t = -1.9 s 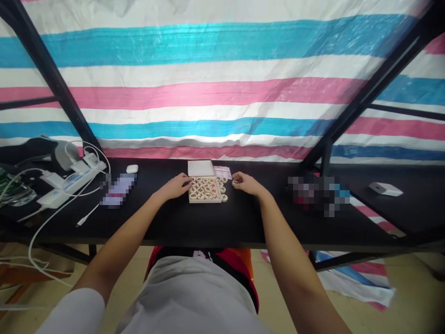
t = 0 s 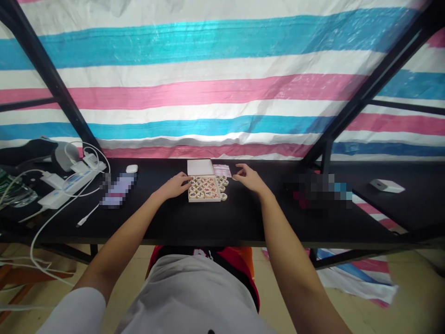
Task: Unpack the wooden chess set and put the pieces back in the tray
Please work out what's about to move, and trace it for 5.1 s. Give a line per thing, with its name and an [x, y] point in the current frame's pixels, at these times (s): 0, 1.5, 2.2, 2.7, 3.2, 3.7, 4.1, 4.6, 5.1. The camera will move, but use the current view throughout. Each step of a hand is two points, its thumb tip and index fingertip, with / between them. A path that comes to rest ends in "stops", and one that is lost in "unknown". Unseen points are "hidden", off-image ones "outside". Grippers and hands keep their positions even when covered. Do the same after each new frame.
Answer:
round wooden chess piece: [235, 177] [228, 190] [228, 190] [228, 190] hidden hidden hidden hidden [227, 186]
round wooden chess piece: hidden hidden hidden hidden hidden hidden hidden [207, 189] [233, 198]
right hand: [234, 177]/[234, 168] [233, 185]/[228, 179] [229, 185]/[225, 179] [228, 196]/[223, 179] [221, 176]/[213, 177] [222, 175]/[215, 178] [214, 183]/[211, 183] [208, 192]/[206, 185] [235, 202]/[234, 199]

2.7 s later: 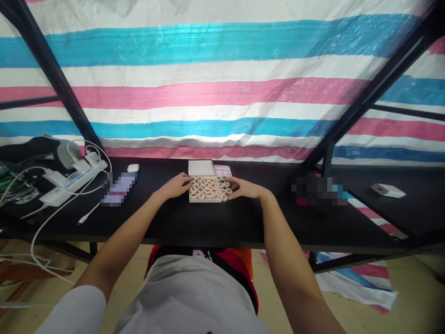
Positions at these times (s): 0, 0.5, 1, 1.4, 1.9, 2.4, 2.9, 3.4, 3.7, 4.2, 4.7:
round wooden chess piece: hidden hidden hidden hidden [208, 189] [233, 199] stops
round wooden chess piece: hidden hidden hidden hidden hidden hidden hidden [200, 193] [211, 185] [234, 177] [231, 182]
right hand: [229, 197]/[224, 180] [222, 177]/[214, 178] [223, 176]/[216, 179] [215, 183]/[212, 183] [209, 192]/[207, 185] [236, 202]/[235, 200] [233, 201]/[228, 195] [199, 197]/[201, 197] [212, 185]/[211, 183] [234, 179]/[232, 173] [235, 185]/[228, 176]

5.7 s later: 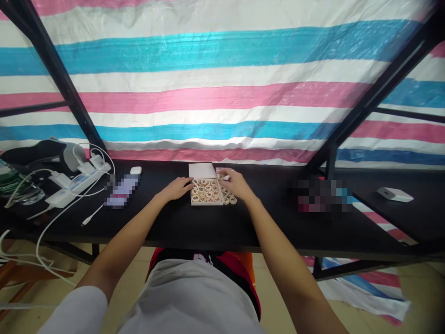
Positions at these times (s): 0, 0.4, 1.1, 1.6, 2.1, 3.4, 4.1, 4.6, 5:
round wooden chess piece: [220, 179] [245, 189] [235, 188] [235, 189] [236, 189] [236, 189] [236, 189] hidden hidden
round wooden chess piece: hidden hidden hidden hidden [202, 192] [244, 194] [240, 196] stops
right hand: [222, 181]/[219, 175] [244, 190]/[242, 177] [236, 193]/[233, 180] [221, 179]/[217, 175] [203, 194]/[198, 189] [242, 190]/[240, 186] [239, 189]/[238, 183] [238, 189]/[235, 183] [237, 189]/[234, 184]

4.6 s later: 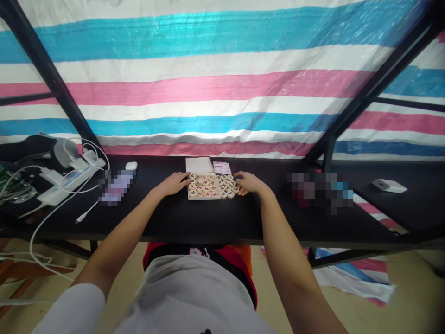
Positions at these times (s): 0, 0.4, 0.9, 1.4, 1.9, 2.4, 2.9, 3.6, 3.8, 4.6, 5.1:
round wooden chess piece: hidden hidden hidden hidden [198, 184] [199, 180] [234, 173] [237, 179] [237, 179] [242, 193] [238, 194]
right hand: [235, 183]/[232, 178] [234, 183]/[231, 178] [235, 182]/[231, 178] [235, 179]/[232, 177] [201, 187]/[199, 185] [201, 184]/[200, 182] [237, 169]/[232, 171] [238, 174]/[236, 176] [240, 175]/[236, 175] [240, 192]/[244, 191] [242, 175]/[242, 177]

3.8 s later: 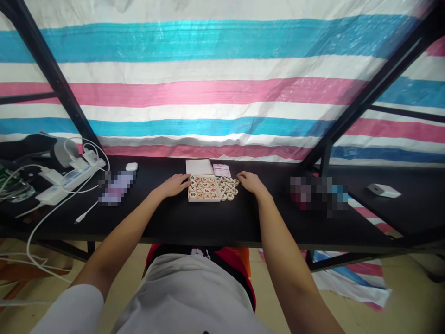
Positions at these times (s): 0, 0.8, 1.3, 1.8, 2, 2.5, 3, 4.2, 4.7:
round wooden chess piece: [236, 182] [241, 196] [237, 197] stops
round wooden chess piece: hidden hidden hidden hidden hidden hidden hidden [216, 177] [235, 181]
right hand: [240, 177]/[236, 177] [240, 194]/[243, 194] [242, 177]/[241, 180] [236, 174]/[234, 180] [234, 174]/[231, 181] [231, 174]/[229, 180] [230, 173]/[227, 177] [218, 177]/[215, 173] [234, 182]/[234, 176]

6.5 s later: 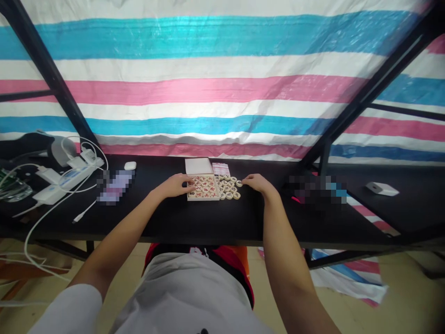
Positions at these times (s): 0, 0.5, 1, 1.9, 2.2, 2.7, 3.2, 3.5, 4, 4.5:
round wooden chess piece: hidden hidden hidden [191, 188] [195, 186] [201, 180] [240, 173] [248, 187] [243, 193] [241, 193]
left hand: [197, 189]/[197, 186] [196, 194]/[197, 187] [198, 191]/[198, 188] [196, 196]/[196, 183] [200, 191]/[200, 184] [200, 185]/[200, 180] [204, 195]/[203, 190] stops
right hand: [241, 183]/[244, 184] [238, 173]/[236, 173] [227, 173]/[219, 177] [230, 168]/[225, 173] [226, 169]/[222, 172] [205, 183]/[202, 179] [239, 172]/[241, 171] [246, 185]/[252, 187] [241, 192]/[249, 190] [243, 179]/[250, 183]

